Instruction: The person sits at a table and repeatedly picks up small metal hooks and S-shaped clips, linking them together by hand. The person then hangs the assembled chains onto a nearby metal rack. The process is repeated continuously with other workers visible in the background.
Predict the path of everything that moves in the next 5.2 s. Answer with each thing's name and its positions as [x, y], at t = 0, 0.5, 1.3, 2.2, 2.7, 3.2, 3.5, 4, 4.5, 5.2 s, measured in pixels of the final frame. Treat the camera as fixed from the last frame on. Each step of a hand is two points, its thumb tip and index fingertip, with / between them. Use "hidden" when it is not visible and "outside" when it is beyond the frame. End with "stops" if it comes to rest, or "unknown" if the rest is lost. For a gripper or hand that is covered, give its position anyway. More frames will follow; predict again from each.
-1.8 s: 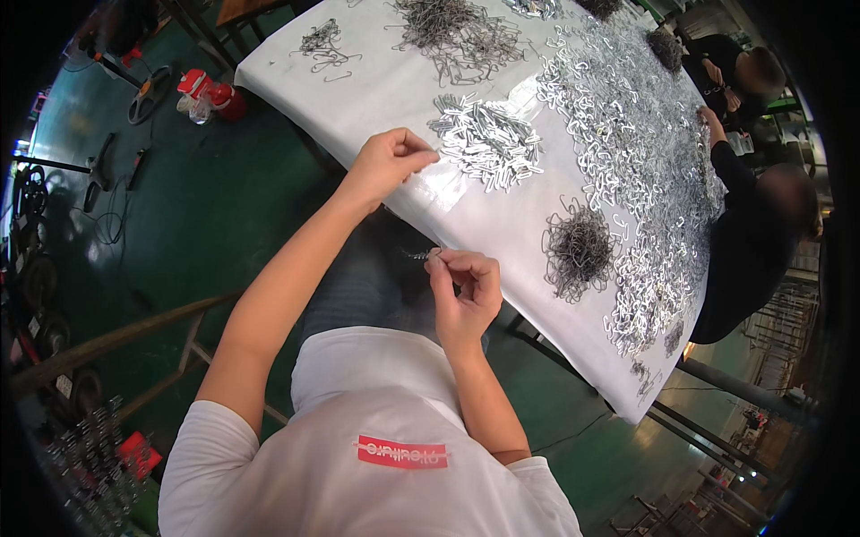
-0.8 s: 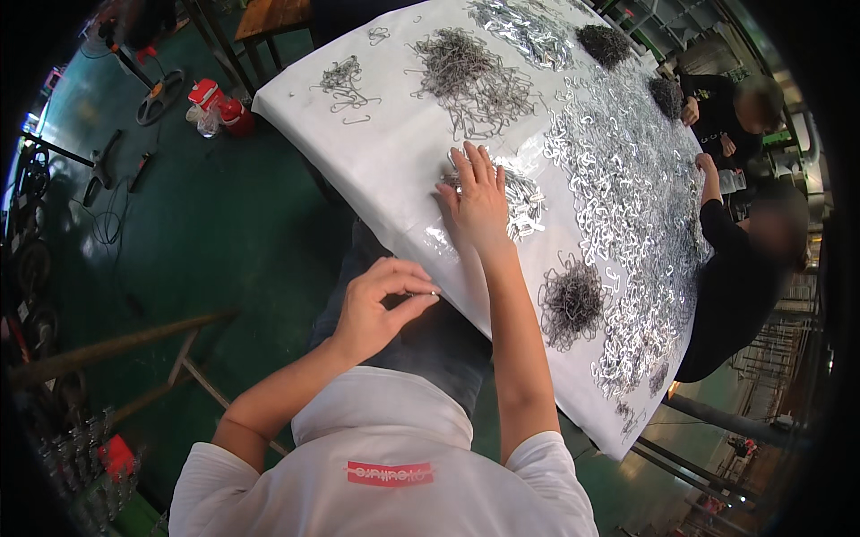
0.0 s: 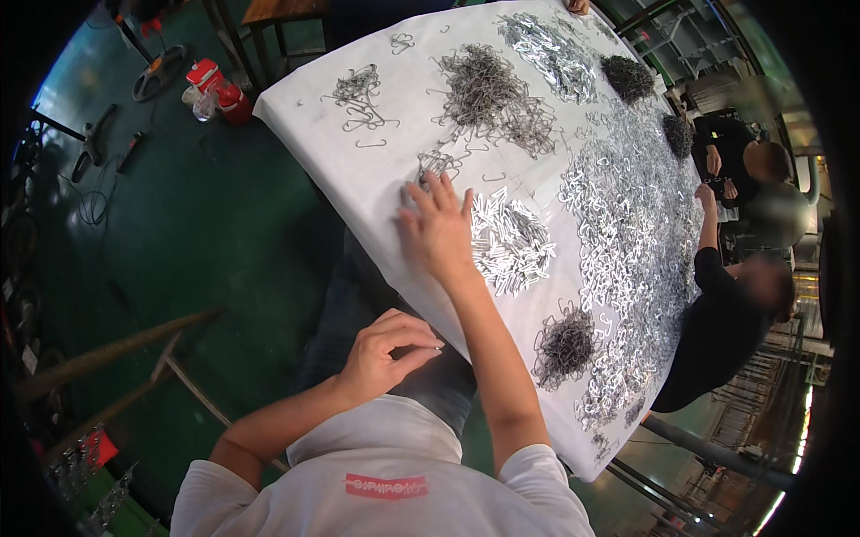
chain of metal hooks and clips: [438, 348] [438, 356] [430, 361] [436, 363] [432, 358] [430, 364] [428, 357] [442, 335] [434, 349] [441, 348]
silver S-shaped clip: hidden hidden hidden hidden hidden [459, 237] [455, 311] [442, 336] [435, 347] [441, 345]
left hand: [433, 353]/[438, 344] [433, 359]/[436, 352] [428, 362]/[434, 355] [436, 316]/[445, 300] [463, 229]/[463, 224] [459, 236]/[455, 229] [450, 321]/[452, 304] [430, 343]/[437, 332] [429, 352]/[433, 344] [432, 351]/[439, 340]
right hand: [409, 210]/[421, 182] [499, 184]/[500, 179] [462, 215]/[461, 216] [455, 365]/[460, 364] [444, 366]/[449, 366] [440, 364]/[443, 362] [439, 356]/[445, 353] [443, 333]/[447, 328] [481, 145]/[482, 141] [458, 348]/[459, 347]

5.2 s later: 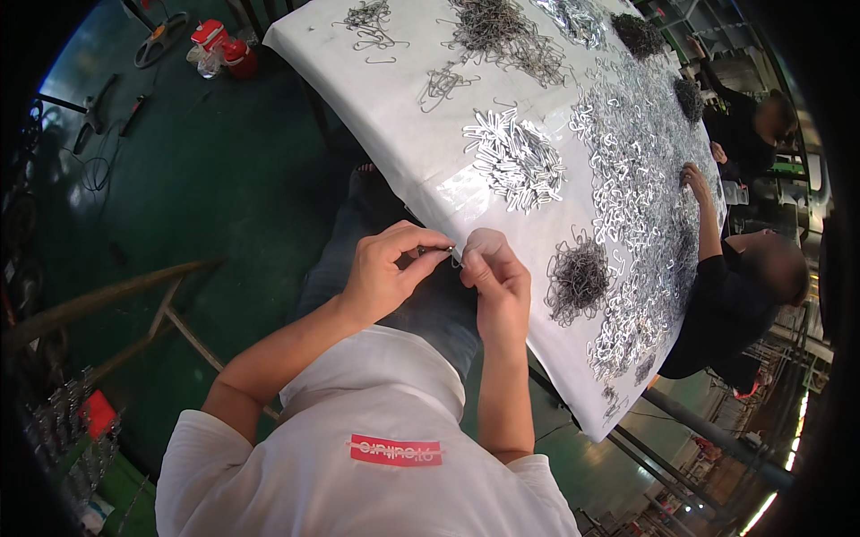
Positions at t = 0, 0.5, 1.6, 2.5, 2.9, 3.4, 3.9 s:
chain of metal hooks and clips: [450, 251] [448, 251] [432, 264] [447, 241] [446, 241] [442, 243] [450, 250]
silver S-shaped clip: hidden hidden [476, 140] [451, 235] [446, 241] [442, 243] [450, 247]
left hand: [441, 256]/[448, 241] [434, 254]/[444, 237] [469, 148]/[470, 142] [437, 241]/[443, 229] [435, 249]/[441, 232] [434, 248]/[439, 237] [438, 255]/[443, 242]
right hand: [469, 250]/[470, 249] [460, 250]/[462, 250] [446, 261]/[453, 259] [439, 252]/[449, 246] [481, 97]/[481, 93] [483, 109]/[484, 111] [474, 256]/[470, 256]

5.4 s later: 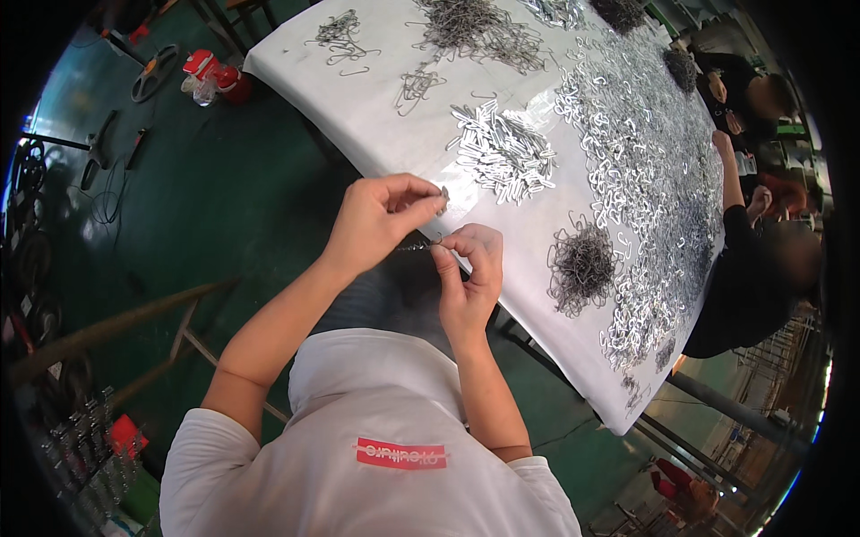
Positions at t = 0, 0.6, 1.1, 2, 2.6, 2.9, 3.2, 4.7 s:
chain of metal hooks and clips: [417, 247] [417, 213] [381, 227] [258, 262] [49, 293] [35, 362] [50, 427] hidden
dark wire hook: [482, 95] [482, 95] [476, 93] [210, 206] [41, 308] [32, 370] [46, 417] hidden
silver S-shaped clip: [443, 200] [418, 210] [374, 207] [234, 194] [54, 279] [36, 347] [51, 431] hidden
left hand: [437, 203]/[438, 194] [410, 223]/[409, 208] [369, 222]/[367, 209] [238, 207]/[226, 199] [64, 282]/[56, 286] [44, 347]/[40, 356] [56, 429]/[56, 434] [344, 367]/[336, 372]
right hand: [435, 246]/[442, 243] [447, 212]/[454, 202] [473, 98]/[479, 93] [228, 170]/[220, 167] [39, 283]/[35, 303] unknown

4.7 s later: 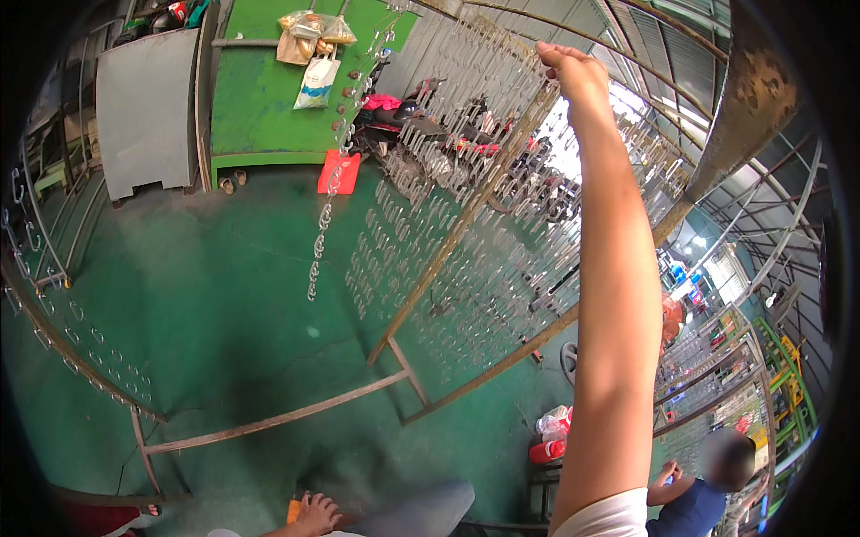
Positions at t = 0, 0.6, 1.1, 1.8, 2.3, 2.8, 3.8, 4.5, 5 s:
left hand: [339, 518]/[334, 507] [340, 518]/[335, 508] [330, 511]/[327, 504] [467, 526]/[475, 524] outside outside outside outside outside
right hand: [535, 45]/[538, 49] [529, 31]/[533, 34] [556, 449]/[558, 426] outside outside outside outside outside outside

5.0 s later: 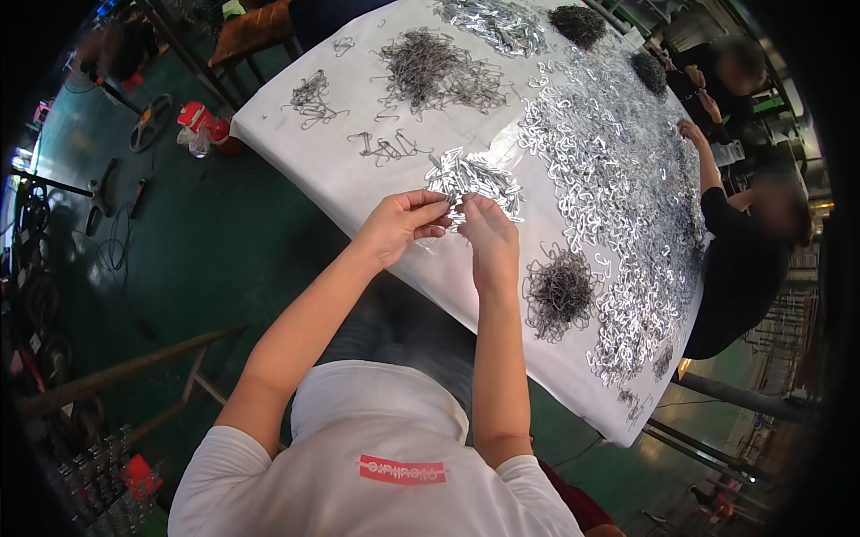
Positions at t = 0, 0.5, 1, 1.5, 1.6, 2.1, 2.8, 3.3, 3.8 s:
short chain of metal hooks and clips: [457, 205] [455, 207] [448, 211] [418, 187] [413, 184] [377, 162] [357, 168] [355, 184] [382, 192]
left hand: [439, 204]/[448, 200] [442, 211]/[449, 207] [433, 206]/[437, 205] [409, 190]/[408, 178] [402, 186]/[404, 171] [373, 168]/[381, 159] [351, 176]/[356, 163] [350, 193]/[355, 179] [375, 203]/[381, 188]
right hand: [469, 202]/[462, 201] [471, 206]/[464, 200] [465, 204]/[459, 200] [420, 200]/[424, 198] [413, 197]/[419, 194] [385, 184]/[391, 177] [536, 199]/[542, 198] [419, 145]/[426, 142] [431, 173]/[433, 177]

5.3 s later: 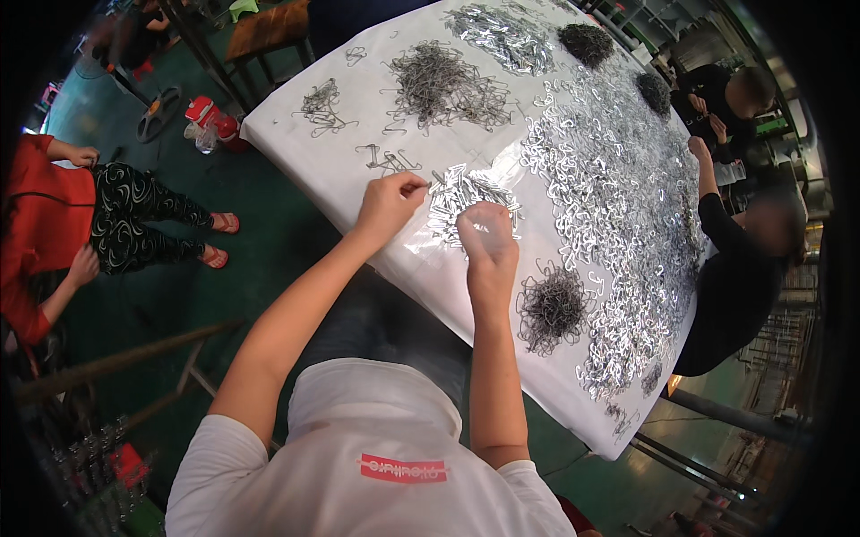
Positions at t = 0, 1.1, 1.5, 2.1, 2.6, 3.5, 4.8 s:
short chain of metal hooks and clips: [473, 222] [349, 160] [372, 171] [452, 175] [519, 180] [444, 162] [426, 153]
silver S-shaped clip: [429, 184] [349, 157] [371, 170] hidden hidden hidden hidden
dark wire hook: hidden [402, 129] [390, 151] [454, 172] [521, 178] [446, 160] hidden
silver S-shaped clip: hidden hidden hidden hidden hidden [450, 137] [427, 148]
left hand: [424, 196]/[424, 187] [346, 166]/[344, 154] [365, 181]/[364, 169] [414, 196]/[413, 183] [435, 186]/[439, 182] [442, 142]/[443, 137] [414, 161]/[420, 142]
right hand: [460, 221]/[463, 219] [404, 135]/[411, 131] [393, 165]/[393, 159] [445, 186]/[451, 180] [507, 192]/[514, 188] [439, 168]/[446, 165] [445, 145]/[461, 140]

